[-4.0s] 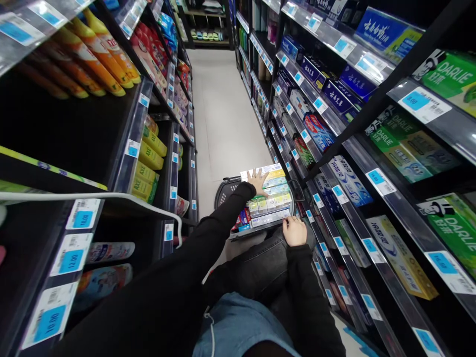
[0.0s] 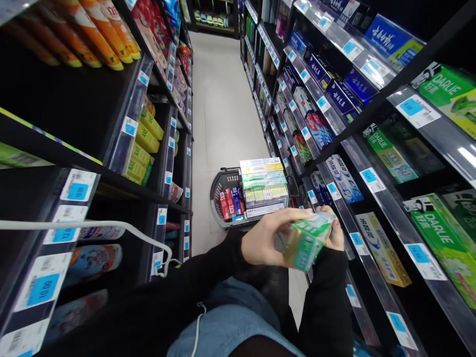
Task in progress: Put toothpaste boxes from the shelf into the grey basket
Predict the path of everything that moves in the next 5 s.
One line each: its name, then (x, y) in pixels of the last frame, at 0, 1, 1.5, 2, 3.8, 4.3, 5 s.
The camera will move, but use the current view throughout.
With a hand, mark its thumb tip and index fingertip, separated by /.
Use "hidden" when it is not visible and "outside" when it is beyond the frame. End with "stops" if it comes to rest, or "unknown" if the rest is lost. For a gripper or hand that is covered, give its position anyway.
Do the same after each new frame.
green Darlie toothpaste box: (308, 239) (264, 193) (266, 189) stops
green Darlie toothpaste box: (390, 154) (390, 154) (390, 154) (383, 147) (279, 229) (242, 181) (249, 174)
left hand: (305, 268)/(310, 218) (247, 204)/(245, 198) (248, 199)/(241, 189) (239, 223)/(234, 218) (269, 233)/(260, 202) (238, 176)/(238, 178) (253, 172)/(238, 169)
right hand: (334, 220)/(321, 210) (276, 196)/(284, 185) (277, 192)/(287, 183) (390, 160)/(405, 159) (293, 240)/(288, 232) (271, 219)/(269, 216) (296, 219)/(295, 216)

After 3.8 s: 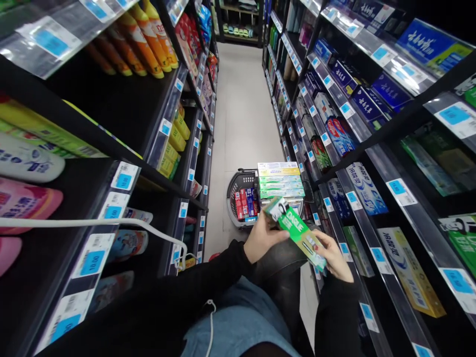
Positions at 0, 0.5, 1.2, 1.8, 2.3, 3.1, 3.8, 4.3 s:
green Darlie toothpaste box: (297, 232) (260, 181) (266, 175) stops
green Darlie toothpaste box: (452, 159) (452, 159) (452, 159) (447, 143) (449, 149) (371, 253) (385, 277) (320, 222)
left hand: (290, 235)/(279, 203) (256, 177)/(256, 178) (270, 174)/(256, 170) (288, 266)/(290, 267) (289, 236)/(291, 237) (343, 262)/(357, 206) (362, 302)/(371, 247) (330, 241)/(324, 219)
right hand: (311, 245)/(305, 237) (287, 222)/(285, 219) (313, 224)/(312, 221) (440, 166)/(447, 166) (443, 165)/(462, 165) unknown

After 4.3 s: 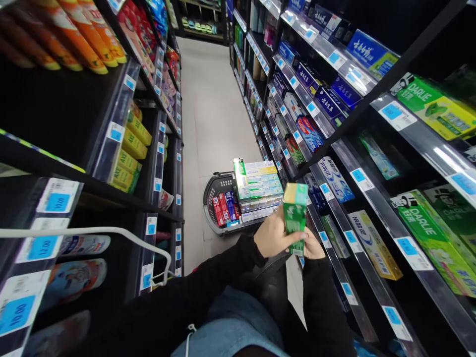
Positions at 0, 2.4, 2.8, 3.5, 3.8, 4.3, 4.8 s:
green Darlie toothpaste box: (295, 218) (251, 177) stops
green Darlie toothpaste box: (379, 158) (371, 146) (373, 148) (370, 269) (363, 270) (291, 208) (264, 177)
left hand: (306, 234)/(300, 214) (239, 195)/(235, 186) (269, 242)/(274, 237) (347, 294)/(349, 238) (343, 291)/(343, 241) (275, 181)/(272, 180) (239, 175)/(232, 168)
right hand: (298, 225)/(288, 223) (375, 157)/(391, 156) (376, 162)/(391, 159) unknown

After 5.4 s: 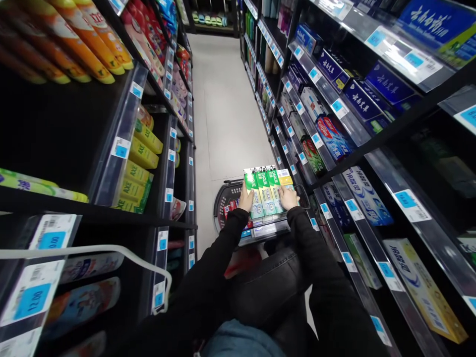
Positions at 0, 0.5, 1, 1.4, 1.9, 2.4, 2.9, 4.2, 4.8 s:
green Darlie toothpaste box: hidden hidden (438, 161) (432, 182) hidden hidden (302, 206) (289, 188) (290, 186)
left hand: (251, 189)/(248, 181) (282, 251)/(288, 240) (284, 254)/(291, 247) (288, 263)/(295, 255) unknown

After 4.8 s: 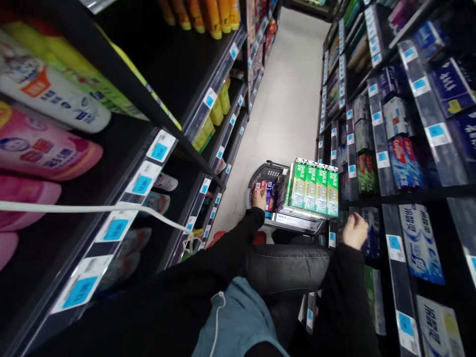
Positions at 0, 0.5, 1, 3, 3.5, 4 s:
right hand: (349, 217)/(352, 214) (321, 265)/(331, 254) (325, 267)/(334, 255) unknown

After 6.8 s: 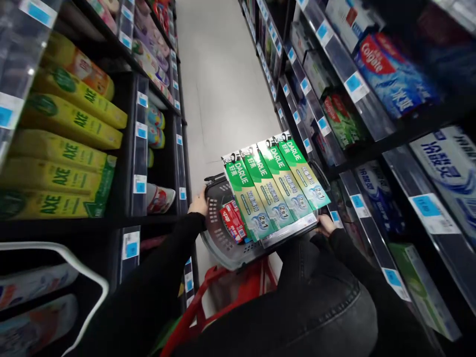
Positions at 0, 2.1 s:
grey shopping basket: (257, 220) (265, 211)
left hand: (208, 197)/(203, 186) (193, 173)/(186, 167)
right hand: (309, 212)/(307, 215) (308, 193)/(313, 194)

